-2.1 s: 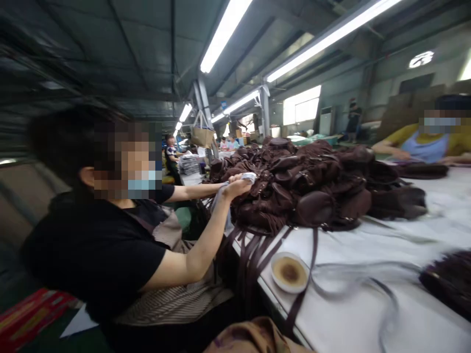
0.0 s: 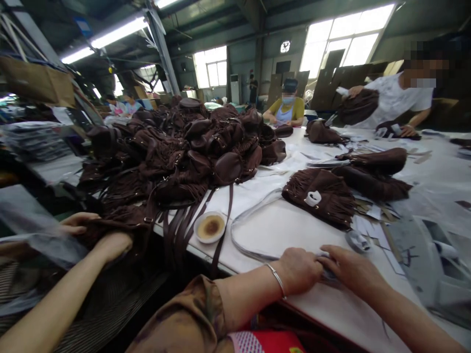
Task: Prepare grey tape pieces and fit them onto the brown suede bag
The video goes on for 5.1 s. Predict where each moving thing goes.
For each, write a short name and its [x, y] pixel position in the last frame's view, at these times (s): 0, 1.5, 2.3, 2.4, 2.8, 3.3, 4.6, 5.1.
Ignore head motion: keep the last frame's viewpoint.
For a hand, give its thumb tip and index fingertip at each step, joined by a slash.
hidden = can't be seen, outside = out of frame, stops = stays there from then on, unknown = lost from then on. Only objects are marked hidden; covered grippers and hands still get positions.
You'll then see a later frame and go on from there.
grey wrapped strap coil: [324, 265] [316, 266] [309, 253] [312, 259] [309, 250] stops
left hand: [317, 274]/[315, 271] [309, 274]/[304, 268] [311, 273]/[306, 266] [307, 273]/[300, 263] [314, 269]/[306, 262] [312, 264]/[304, 259] [303, 260]/[305, 259] [302, 259]/[303, 258]
right hand: [323, 258]/[327, 263] [317, 256]/[319, 259] [313, 250]/[317, 254] [312, 251]/[314, 255] [313, 244]/[317, 248] [312, 245]/[315, 244] [377, 237]/[374, 240] [400, 264]/[395, 265]

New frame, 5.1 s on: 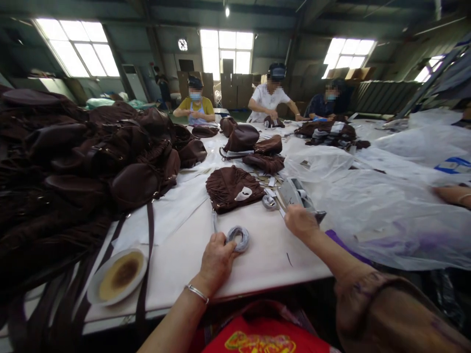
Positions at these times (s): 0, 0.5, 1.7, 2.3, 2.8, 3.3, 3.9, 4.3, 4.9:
grey wrapped strap coil: [238, 238] [239, 238] [208, 215] [217, 223] [217, 225] [221, 227] [228, 244] [231, 247] [232, 250]
small cardboard strip: [280, 200] [282, 217] [232, 219] [226, 221] [228, 224] [229, 230] [235, 228] [242, 239] hidden
left hand: [235, 251]/[236, 249] [236, 249]/[237, 246] [203, 223]/[207, 224] [216, 237]/[215, 243] [216, 238]/[215, 243] [220, 238]/[216, 243] [230, 254]/[228, 257] [235, 251]/[230, 260] [236, 256]/[230, 262]
right hand: [289, 216]/[288, 218] [279, 224]/[290, 223] [234, 222]/[235, 229] [222, 229]/[224, 235] [227, 237]/[230, 239] [233, 257]/[225, 243] [231, 241]/[230, 242] [231, 240]/[230, 242] [233, 246]/[235, 251]

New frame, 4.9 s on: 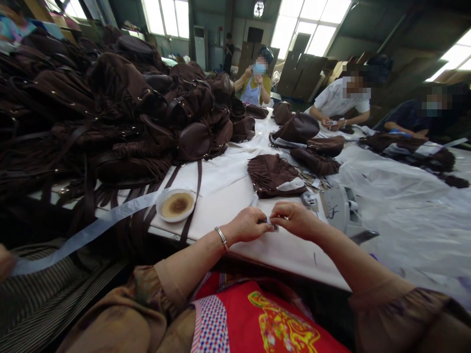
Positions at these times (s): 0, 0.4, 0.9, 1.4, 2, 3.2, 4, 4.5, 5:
grey wrapped strap coil: [269, 223] [267, 222] [267, 224] [276, 216] [270, 215] [277, 214] [276, 217] [275, 219] [278, 222]
left hand: [272, 229]/[264, 232] [270, 229]/[263, 230] [272, 228]/[263, 232] [273, 220]/[269, 225] [271, 218]/[268, 221] [279, 224]/[277, 225] [278, 228]/[276, 228] [277, 232]/[277, 230] [277, 233]/[278, 233]
right hand: [273, 219]/[273, 225] [269, 219]/[272, 224] [276, 230]/[270, 227] [340, 222]/[337, 211] [387, 213]/[382, 217] [294, 228]/[291, 238] [282, 224]/[276, 222] [280, 229]/[273, 223] [280, 229]/[278, 210]

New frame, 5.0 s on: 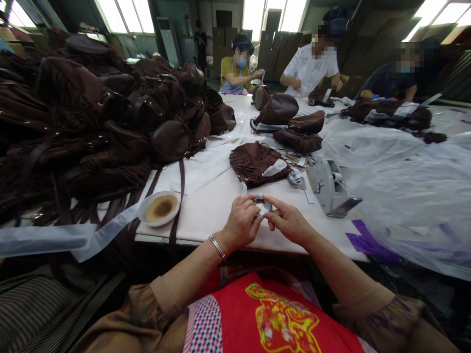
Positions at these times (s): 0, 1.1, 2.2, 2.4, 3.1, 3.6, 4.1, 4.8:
grey wrapped strap coil: [262, 206] [258, 196] [253, 196] [255, 199] [249, 187] [257, 201] [256, 197] [254, 190]
left hand: [262, 217]/[263, 217] [259, 203]/[260, 203] unknown
right hand: [265, 213]/[262, 195] [266, 200]/[269, 209] [252, 208]/[248, 204] [257, 217]/[248, 207] [260, 188]/[253, 193] [258, 206]/[258, 210] [270, 203]/[269, 214] [285, 214]/[283, 221]

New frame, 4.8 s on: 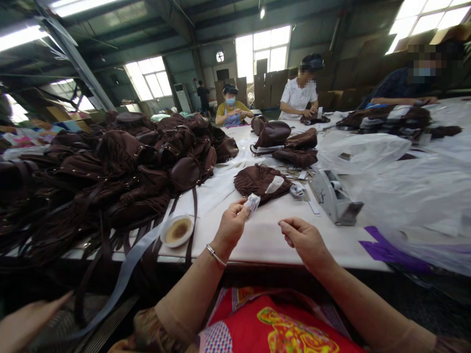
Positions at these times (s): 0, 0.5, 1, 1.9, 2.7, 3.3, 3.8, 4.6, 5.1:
grey wrapped strap coil: [251, 204] [263, 209] [265, 211] [268, 210] [263, 211] [266, 219] [270, 220] [265, 222] [268, 229]
left hand: [251, 206]/[253, 213] [267, 214]/[266, 216] [269, 217]/[267, 220] [271, 216]/[270, 219] [268, 222]/[267, 221] [270, 226]/[271, 226] [270, 228]/[269, 232] [270, 232]/[269, 232] [268, 235]/[270, 233]
right hand: [280, 222]/[281, 230] [346, 219]/[341, 220] [345, 191]/[351, 196] [345, 222]/[347, 227] [273, 220]/[277, 228] [270, 223]/[266, 218] [272, 229]/[268, 215] [273, 234]/[268, 227] [271, 239]/[260, 228]

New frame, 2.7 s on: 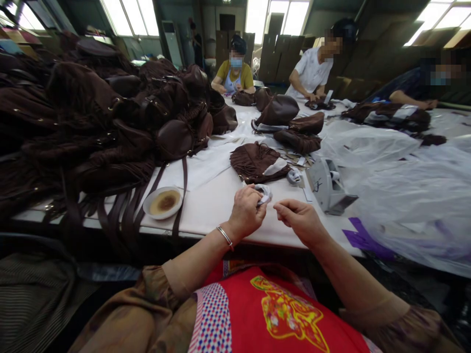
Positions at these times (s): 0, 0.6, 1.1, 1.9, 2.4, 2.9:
grey wrapped strap coil: [262, 194] [264, 202] [268, 204] [264, 205] [265, 213] [250, 191]
left hand: [266, 206]/[265, 204] [268, 210]/[268, 209] [269, 212]/[266, 216] [268, 216]/[266, 215] [265, 219]/[267, 217] [245, 192]/[249, 200]
right hand: [275, 205]/[275, 212] [269, 207]/[264, 201] [268, 213]/[266, 198] [271, 218]/[266, 211] [265, 222]/[255, 210] [252, 193]/[250, 202]

